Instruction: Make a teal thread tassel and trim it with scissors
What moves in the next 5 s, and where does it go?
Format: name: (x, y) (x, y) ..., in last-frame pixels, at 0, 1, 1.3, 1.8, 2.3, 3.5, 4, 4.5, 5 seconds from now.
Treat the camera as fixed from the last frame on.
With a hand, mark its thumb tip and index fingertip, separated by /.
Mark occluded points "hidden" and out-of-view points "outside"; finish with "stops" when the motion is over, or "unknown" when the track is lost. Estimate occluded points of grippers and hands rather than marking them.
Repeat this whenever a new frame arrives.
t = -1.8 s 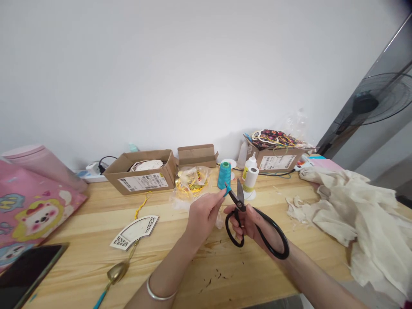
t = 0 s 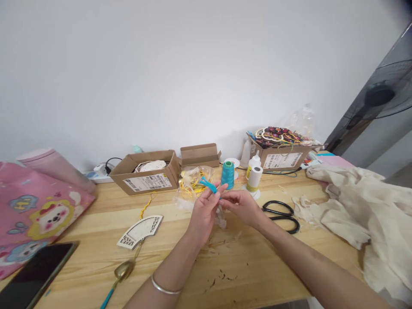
teal thread tassel: (210, 186) (222, 204) (227, 215) (222, 204) (224, 206) (225, 218) (235, 199) (229, 219) (237, 206)
left hand: (220, 192)/(220, 183) (229, 201)/(232, 196) (231, 201)/(227, 186) (219, 208)/(221, 212) (228, 202)/(231, 196) (231, 208)/(235, 214) (219, 199)/(227, 195) (232, 209)/(233, 209) (224, 198)/(228, 191)
right hand: (218, 202)/(213, 203) (232, 196)/(230, 199) (229, 196)/(227, 201) (229, 196)/(227, 201) (232, 195)/(231, 198) (227, 198)/(228, 205) (241, 184)/(241, 191) (230, 196)/(232, 203) (241, 190)/(242, 196)

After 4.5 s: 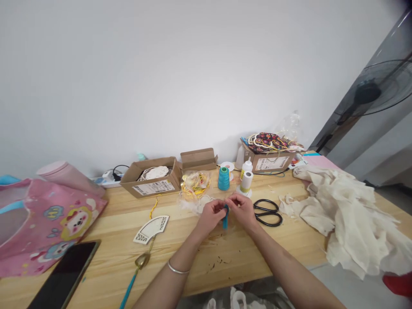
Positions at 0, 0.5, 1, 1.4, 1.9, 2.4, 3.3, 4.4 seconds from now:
teal thread tassel: (225, 217) (232, 207) (228, 213) (237, 200) (227, 212) (228, 206) (231, 216) (232, 212)
left hand: (228, 209)/(228, 208) (221, 201)/(224, 194) (229, 206)/(233, 208) (225, 205)/(227, 208) (231, 206)/(231, 209) (220, 209)/(220, 202) (230, 205)/(233, 204) (233, 206)/(234, 202)
right hand: (226, 199)/(228, 204) (234, 193)/(236, 198) (227, 196)/(230, 202) (245, 185)/(242, 192) (230, 195)/(229, 199) (238, 193)/(234, 194) (225, 198)/(227, 200) (229, 196)/(231, 198)

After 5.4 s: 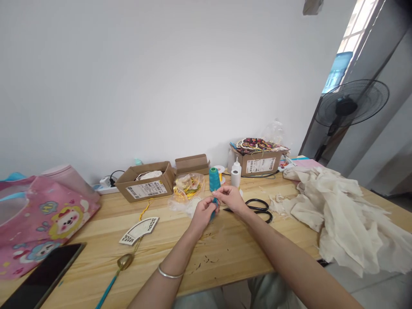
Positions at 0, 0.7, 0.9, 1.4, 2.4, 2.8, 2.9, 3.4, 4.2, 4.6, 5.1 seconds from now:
teal thread tassel: (214, 207) (219, 207) (217, 206) (220, 205) (226, 193) (214, 209) (216, 208) (217, 200) (223, 194) (216, 209) (226, 193)
left hand: (218, 204)/(218, 208) (220, 202)/(222, 200) (218, 204)/(222, 204) (218, 199)/(220, 195) (215, 201)/(216, 202) (218, 200)/(220, 198) (218, 200)/(221, 200) (207, 196)/(212, 192) (212, 198)/(216, 196) (219, 200)/(221, 198) (215, 205)/(216, 207)
right hand: (212, 193)/(217, 196) (214, 191)/(217, 195) (215, 190)/(219, 194) (215, 191)/(218, 194) (228, 177)/(229, 186) (213, 193)/(216, 196) (214, 192)/(218, 195) (219, 186)/(222, 191) (227, 178)/(230, 185) (214, 192)/(217, 195) (230, 178)/(233, 188)

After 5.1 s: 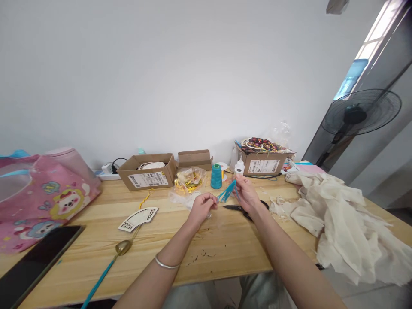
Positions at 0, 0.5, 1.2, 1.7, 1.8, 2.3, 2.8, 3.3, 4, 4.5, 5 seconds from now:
teal thread tassel: (229, 190) (217, 205) (218, 206) (219, 199) (224, 195) (219, 202) (225, 192) (215, 204) (216, 199) (217, 203) (225, 196)
left hand: (215, 201)/(217, 203) (221, 197)/(222, 197) (221, 197)/(223, 194) (219, 207)/(220, 208) (219, 208)/(219, 210) (221, 196)/(223, 195) (215, 191)/(216, 187) (220, 196)/(223, 200) (219, 202)/(220, 204) (221, 195)/(223, 192) (216, 195)/(221, 191)
right hand: (234, 175)/(236, 185) (217, 187)/(219, 192) (217, 187)/(219, 191) (222, 185)/(224, 191) (231, 177)/(233, 187) (219, 186)/(222, 190) (228, 177)/(230, 185) (216, 190)/(219, 193) (217, 191)/(221, 195) (216, 189)/(220, 192) (226, 181)/(229, 187)

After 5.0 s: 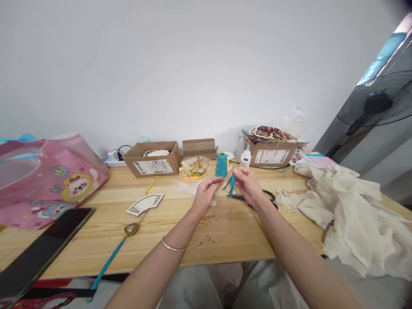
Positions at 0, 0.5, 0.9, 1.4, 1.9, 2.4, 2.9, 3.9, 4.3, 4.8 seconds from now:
teal thread tassel: (230, 185) (223, 193) (227, 185) (223, 186) (221, 182) (229, 180) (221, 183) (226, 183) (228, 181) (220, 186)
left hand: (221, 184)/(226, 180) (226, 191)/(227, 189) (218, 183)/(224, 181) (224, 186)/(226, 193) (224, 183)/(226, 178) (225, 186)/(225, 197) (225, 183)/(229, 182) (214, 178)/(220, 176) (227, 186)/(231, 192) (221, 181)/(228, 185)
right hand: (233, 170)/(234, 176) (222, 179)/(227, 183) (228, 173)/(232, 178) (222, 179)/(226, 183) (221, 178)/(226, 179) (235, 167)/(238, 173) (222, 178)/(226, 180) (232, 169)/(234, 175) (228, 172)/(231, 177) (219, 186)/(216, 187)

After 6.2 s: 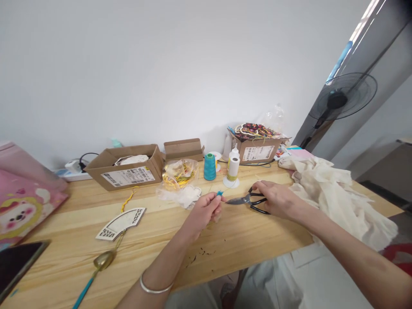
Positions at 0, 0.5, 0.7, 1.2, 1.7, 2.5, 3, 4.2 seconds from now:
black-handled scissors: (252, 201) (264, 210) (258, 220) (252, 219) (253, 218) (261, 219) (261, 213) (259, 219)
teal thread tassel: (220, 195) (222, 196) (223, 196) (226, 199) (225, 199) (228, 204) (229, 202) (231, 208)
left hand: (224, 195)/(225, 202) (224, 196)/(227, 203) (225, 197)/(228, 204) (229, 200)/(231, 209) (230, 203)/(233, 211) (233, 203)/(234, 212) (232, 202)/(236, 210) (233, 203)/(237, 213)
right hand: (267, 200)/(254, 192) (255, 217)/(250, 205) (249, 230)/(245, 209) (241, 226)/(240, 211) (242, 224)/(246, 221) (251, 220)/(253, 222) (251, 218)/(249, 206) (248, 217)/(255, 220)

